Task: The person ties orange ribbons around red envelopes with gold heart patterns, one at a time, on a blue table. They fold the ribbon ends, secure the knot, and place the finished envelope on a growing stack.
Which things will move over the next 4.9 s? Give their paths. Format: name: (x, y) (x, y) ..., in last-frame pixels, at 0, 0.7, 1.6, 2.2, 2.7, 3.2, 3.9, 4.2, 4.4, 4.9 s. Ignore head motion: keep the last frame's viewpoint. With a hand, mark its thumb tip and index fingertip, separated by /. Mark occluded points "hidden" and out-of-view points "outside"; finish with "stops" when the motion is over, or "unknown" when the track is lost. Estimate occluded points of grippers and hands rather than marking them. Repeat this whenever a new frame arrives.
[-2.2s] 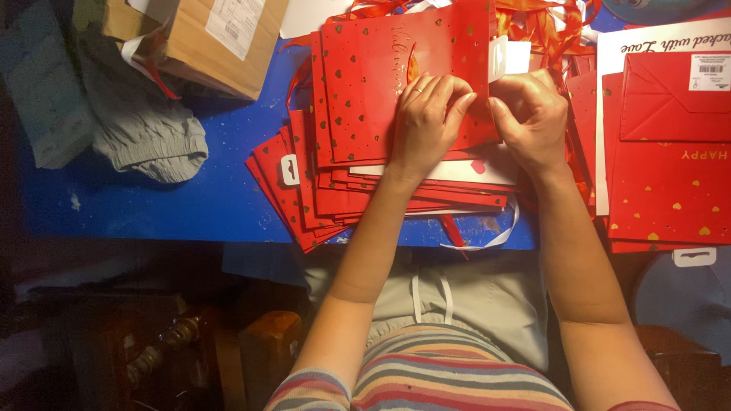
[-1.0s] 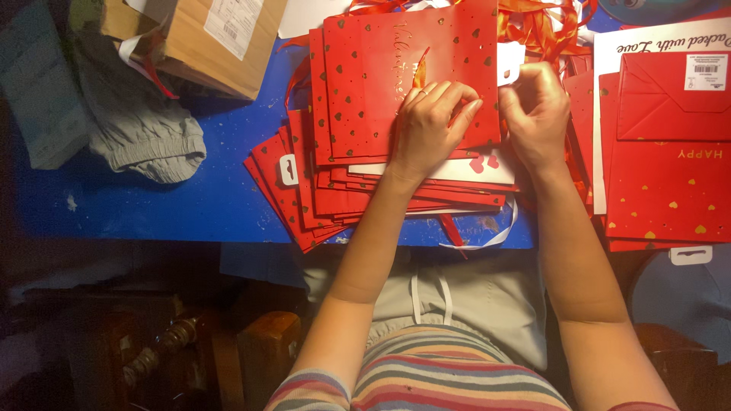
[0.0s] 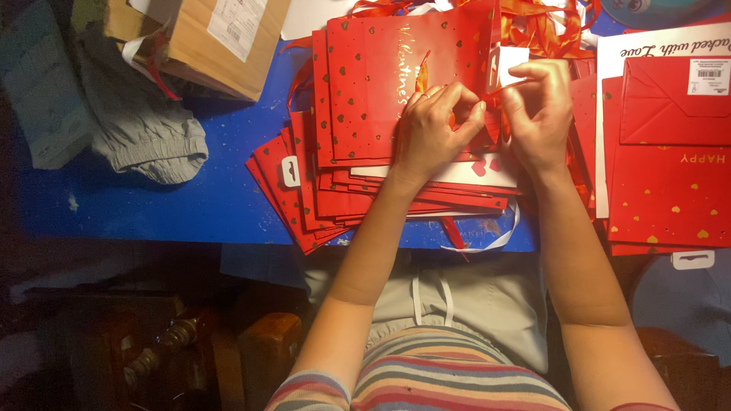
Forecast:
orange ribbon: (474, 105) (463, 115) (465, 114) (468, 112) (514, 114) (514, 114) (512, 110) (510, 114) (535, 95) hidden
right hand: (509, 90)/(515, 81) (491, 102)/(501, 86) (493, 104)/(500, 95) (492, 107)/(499, 100) (499, 100)/(511, 92) (500, 103)/(513, 92) (498, 103)/(503, 85) (496, 101)/(510, 94) (527, 77)/(530, 77) (547, 89)/(574, 52)

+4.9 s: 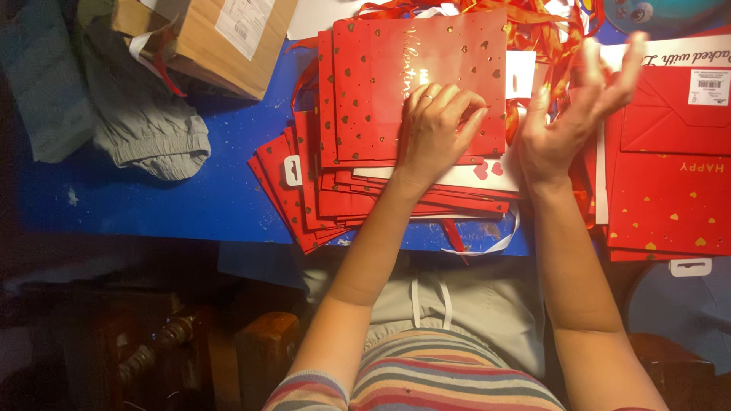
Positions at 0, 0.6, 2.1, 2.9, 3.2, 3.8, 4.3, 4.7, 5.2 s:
right hand: (549, 96)/(576, 60) (530, 88)/(540, 67) (500, 105)/(508, 97) (500, 101)/(505, 104) (506, 101)/(512, 101) (497, 105)/(507, 100) (497, 104)/(506, 102) (504, 105)/(511, 106) (500, 109)/(500, 105)

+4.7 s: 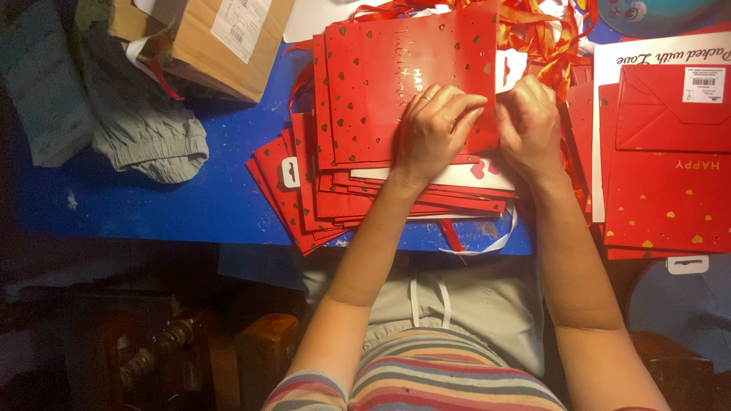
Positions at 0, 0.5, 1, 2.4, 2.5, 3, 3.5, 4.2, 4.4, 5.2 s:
red gift bag with gold hearts: (413, 87) (413, 86) (414, 87) (415, 87) (415, 87) (433, 87) (543, 90) (423, 92) stops
orange ribbon: hidden hidden hidden (510, 103) (510, 103) hidden hidden (520, 88) (514, 84) (497, 92)
left hand: (478, 111)/(480, 100) (476, 109)/(478, 101) (479, 114)/(480, 105) (478, 108)/(462, 109) (473, 106)/(459, 109) (473, 124)/(471, 120) (501, 156)/(506, 153) (485, 102)/(480, 79) (488, 102)/(475, 83) (492, 117)/(486, 111)
right hand: (501, 105)/(508, 105) (497, 109)/(497, 105) (494, 115)/(498, 105) (522, 94)/(524, 92) (552, 78)/(552, 78) (508, 100)/(510, 81) (565, 89)/(551, 113) (505, 98)/(498, 113) (501, 101)/(491, 111) (520, 90)/(525, 58)

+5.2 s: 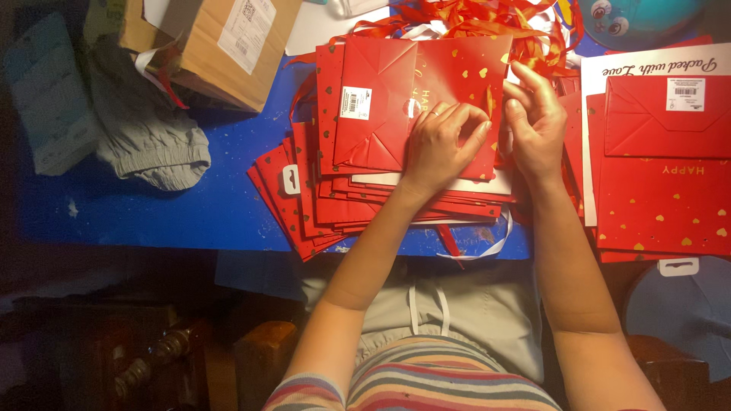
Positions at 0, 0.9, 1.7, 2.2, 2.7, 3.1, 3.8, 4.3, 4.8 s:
red gift bag with gold hearts: (419, 105) (415, 112) (417, 116) (418, 115) (422, 115) stops
orange ribbon: (490, 103) (472, 102) (473, 112) (463, 122) (477, 123) (472, 118) (475, 117) (463, 116) (461, 121)
left hand: (486, 126)/(481, 121) (478, 125)/(465, 131) (493, 137)/(475, 134) (470, 115)/(473, 96) (476, 118)/(476, 111) (462, 112)/(469, 110) (465, 116)/(472, 116) (470, 119)/(451, 96) (479, 117)/(479, 93)
right hand: (513, 101)/(516, 71) (485, 127)/(481, 88) (489, 114)/(491, 93) (475, 114)/(482, 98) (483, 115)/(488, 104) (490, 120)/(497, 115) (493, 113)/(493, 106) (487, 113)/(489, 112) (485, 118)/(488, 115)

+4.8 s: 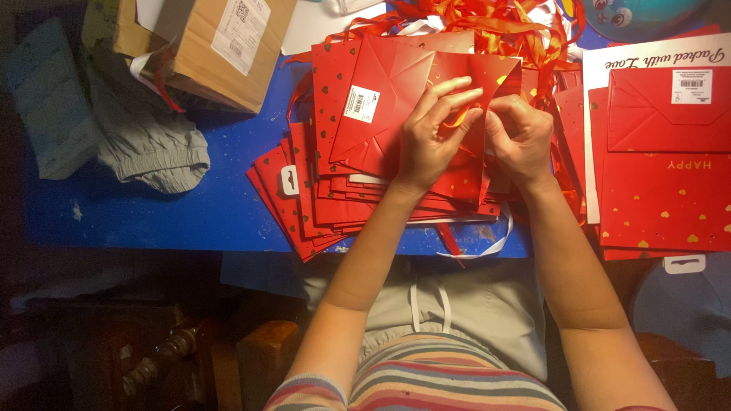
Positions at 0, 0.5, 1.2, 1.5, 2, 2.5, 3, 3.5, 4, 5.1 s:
orange ribbon: (463, 116) (466, 120) (474, 114) (488, 107) (490, 109) (492, 107) (487, 106) (482, 106) (456, 105) (459, 135)
left hand: (479, 113)/(480, 88) (480, 117)/(482, 100) (476, 110)/(468, 86) (464, 103)/(459, 101) (479, 110)/(475, 100) (480, 112)/(475, 104) (468, 106)/(463, 104) (481, 113)/(480, 87) (464, 98)/(457, 81) (478, 109)/(474, 101)
right hand: (486, 113)/(489, 110) (487, 112)/(488, 108) (487, 109)/(489, 105) (487, 113)/(490, 106) (490, 114)/(495, 104) (492, 108)/(502, 99) (495, 107)/(502, 102) stops

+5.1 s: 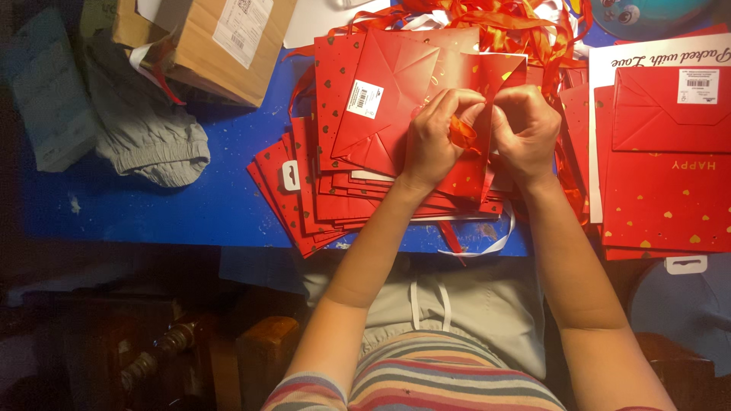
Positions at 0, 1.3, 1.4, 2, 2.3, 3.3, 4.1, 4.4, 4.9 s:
red gift bag with gold hearts: (428, 111) (429, 110) (428, 111) (428, 110) (427, 111) (435, 105) (416, 99) stops
orange ribbon: (461, 132) (459, 129) (459, 130) (455, 129) (456, 128) (419, 86) (393, 82) stops
left hand: (481, 106)/(477, 98) (483, 107)/(481, 97) (483, 109)/(482, 97) (480, 106)/(481, 93) (482, 108)/(479, 96) (504, 150)/(485, 134) (482, 112)/(468, 107) (483, 112)/(469, 108) (489, 117)/(468, 120)
right hand: (492, 106)/(500, 101) (497, 105)/(504, 107) (496, 105)/(503, 106) (496, 108)/(500, 105) (494, 105)/(497, 100) (519, 88)/(519, 83) (488, 127)/(478, 96) (494, 112)/(493, 102) (503, 100)/(511, 94)

